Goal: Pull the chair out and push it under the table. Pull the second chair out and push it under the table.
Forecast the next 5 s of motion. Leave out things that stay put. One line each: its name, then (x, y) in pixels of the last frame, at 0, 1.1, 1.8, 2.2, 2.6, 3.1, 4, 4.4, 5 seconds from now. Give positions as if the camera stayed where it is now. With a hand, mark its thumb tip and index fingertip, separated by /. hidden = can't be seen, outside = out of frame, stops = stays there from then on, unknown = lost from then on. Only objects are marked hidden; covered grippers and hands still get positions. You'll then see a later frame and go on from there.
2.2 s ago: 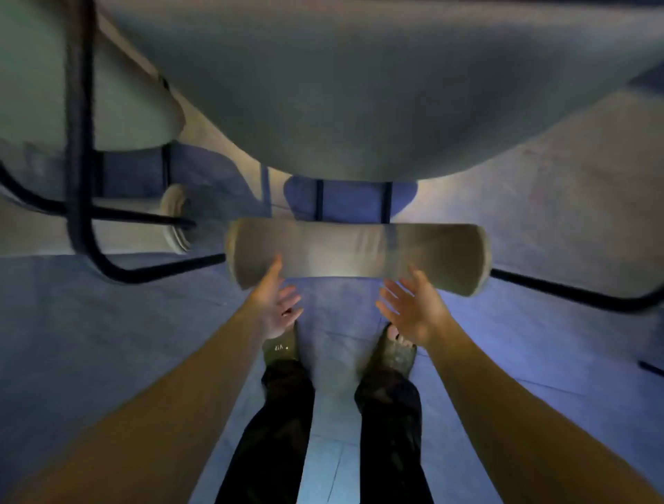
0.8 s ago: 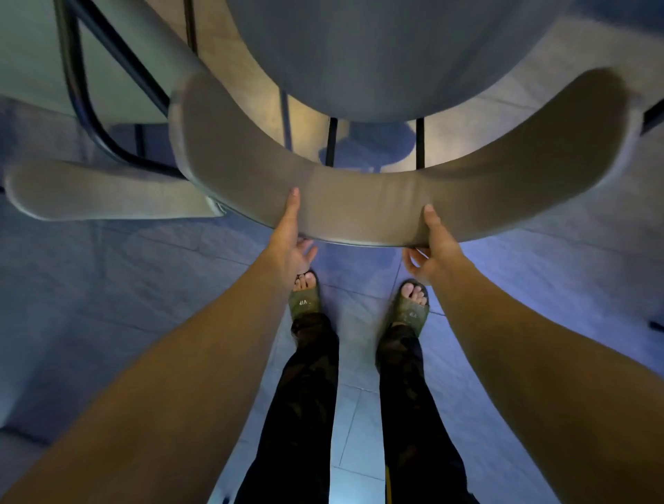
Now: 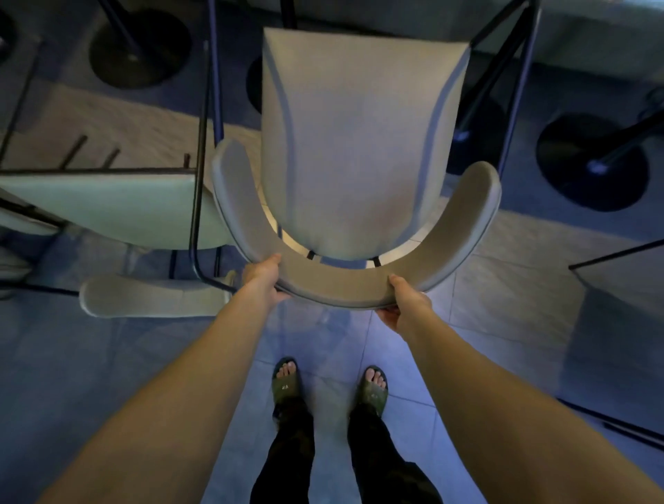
beige padded chair with black frame: (358, 177) (368, 155) (374, 162) (379, 163) (401, 180) stops
beige padded chair with black frame: (124, 220) (124, 220) (124, 220) (124, 220) (124, 220) (124, 220) (210, 269) (206, 256) (187, 191)
left hand: (284, 254)/(275, 262) (300, 152)/(291, 163) (304, 146)/(290, 159) (290, 121)/(292, 153) (92, 207)/(105, 219) (110, 285)/(123, 298) (153, 291)/(167, 303) (136, 287)/(152, 302) (71, 236)/(88, 250)
right hand: (384, 273)/(392, 287) (408, 190)/(406, 200) (420, 186)/(418, 191) (379, 168)/(370, 210) (149, 193)/(135, 218) (169, 272)/(160, 289) (203, 294)/(205, 306) (192, 288)/(198, 304) (148, 242)/(161, 259)

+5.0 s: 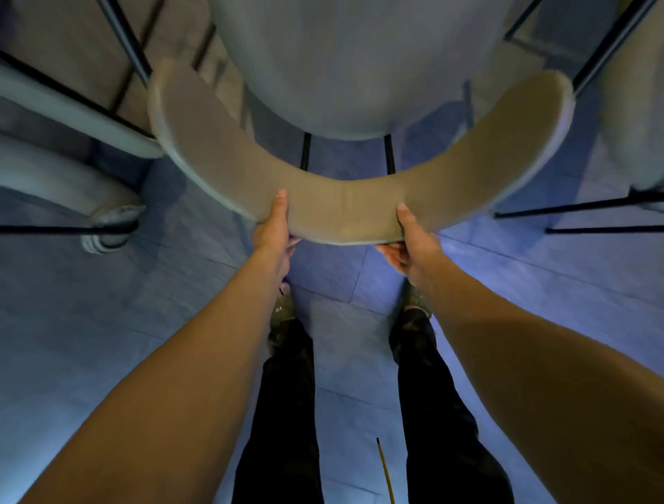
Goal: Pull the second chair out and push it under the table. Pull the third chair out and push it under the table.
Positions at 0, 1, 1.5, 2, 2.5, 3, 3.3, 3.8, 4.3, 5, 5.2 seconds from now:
beige padded chair with black frame: (358, 104) outside outside outside outside outside outside stops
beige padded chair with black frame: (62, 130) (62, 130) (62, 130) (62, 130) (62, 130) (62, 130) (62, 130) (62, 130) (62, 130) (174, 156) (176, 157)
left hand: (284, 189)/(291, 206) (247, 29)/(245, 54) outside outside outside outside outside outside (9, 172)/(19, 188) (58, 173)/(69, 186) (59, 175)/(74, 191)
right hand: (399, 204)/(396, 226) (441, 87)/(441, 144) outside outside outside outside outside outside (72, 205)/(56, 210) (107, 209)/(110, 218) (111, 209)/(115, 219)

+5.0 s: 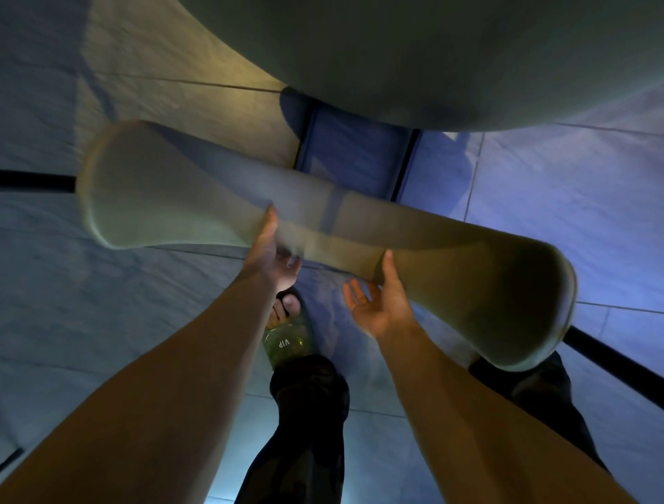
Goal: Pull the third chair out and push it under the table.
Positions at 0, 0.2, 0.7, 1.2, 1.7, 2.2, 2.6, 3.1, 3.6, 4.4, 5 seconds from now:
beige padded chair with black frame: (368, 135) (371, 137) outside hidden hidden hidden hidden hidden hidden hidden hidden
left hand: (280, 202)/(294, 222) (283, 205)/(293, 228) (287, 189)/(303, 240) unknown
right hand: (377, 249)/(360, 261) (381, 249)/(364, 261) (460, 249)/(430, 275) unknown

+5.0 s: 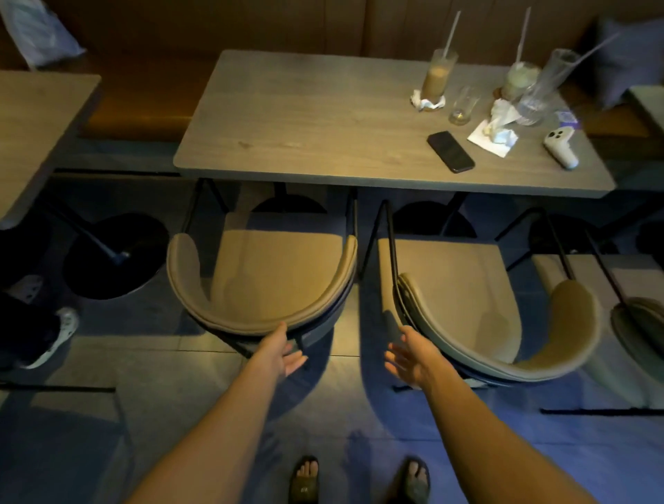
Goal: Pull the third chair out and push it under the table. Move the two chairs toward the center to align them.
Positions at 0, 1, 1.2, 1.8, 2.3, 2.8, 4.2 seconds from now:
beige padded chair with black frame: (462, 307) (449, 308) (449, 312) (442, 307) (433, 305) (439, 302) (443, 306)
beige padded chair with black frame: (272, 275) (272, 275) (272, 275) (272, 275) (272, 275) (272, 275) (266, 300)
left hand: (289, 320)/(292, 334) (460, 311)/(421, 324) (457, 318)/(438, 328) (430, 315)/(434, 318) (421, 309)/(411, 313) (419, 301)/(410, 319) (350, 314)/(335, 294)
right hand: (396, 327)/(391, 334) (556, 345)/(546, 353) (555, 349)/(543, 350) (527, 342)/(523, 346) (518, 338)/(522, 344) (452, 320)/(462, 320) (393, 312)/(397, 292)

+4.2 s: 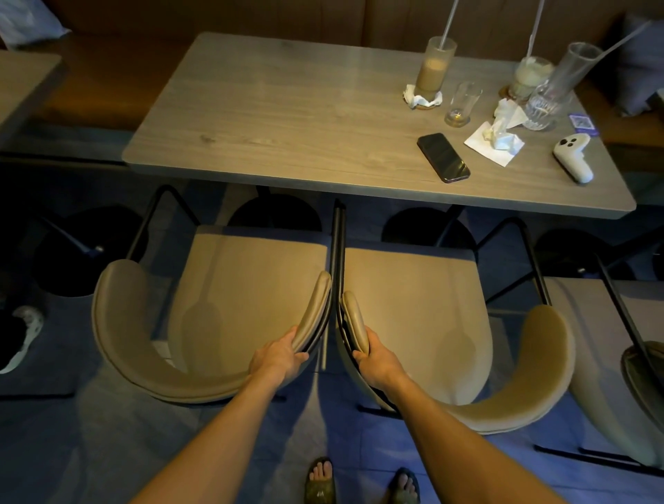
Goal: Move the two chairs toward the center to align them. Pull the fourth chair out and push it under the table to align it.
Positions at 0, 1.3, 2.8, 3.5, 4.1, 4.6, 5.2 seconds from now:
beige padded chair with black frame: (614, 364) (614, 364) (614, 364) (619, 372) (589, 354) (561, 341) (568, 340)
beige padded chair with black frame: (233, 312) (261, 290) stops
left hand: (305, 347)/(293, 320) (366, 363)/(373, 379) outside outside outside/(660, 404) (646, 383)/(619, 386) (657, 390)/(628, 391)
right hand: (355, 348)/(365, 322) (436, 373)/(425, 374) outside outside outside outside outside

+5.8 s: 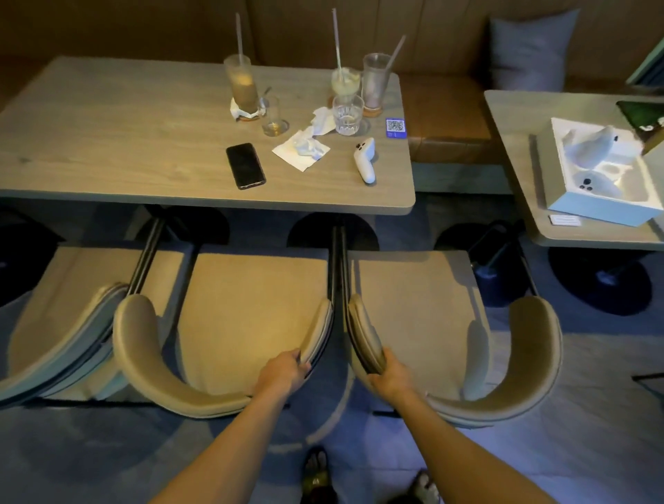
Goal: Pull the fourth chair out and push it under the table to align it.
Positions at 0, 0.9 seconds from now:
beige padded chair with black frame: (431, 338) (417, 337)
right hand: (368, 374)/(383, 349) (365, 360)/(364, 354)

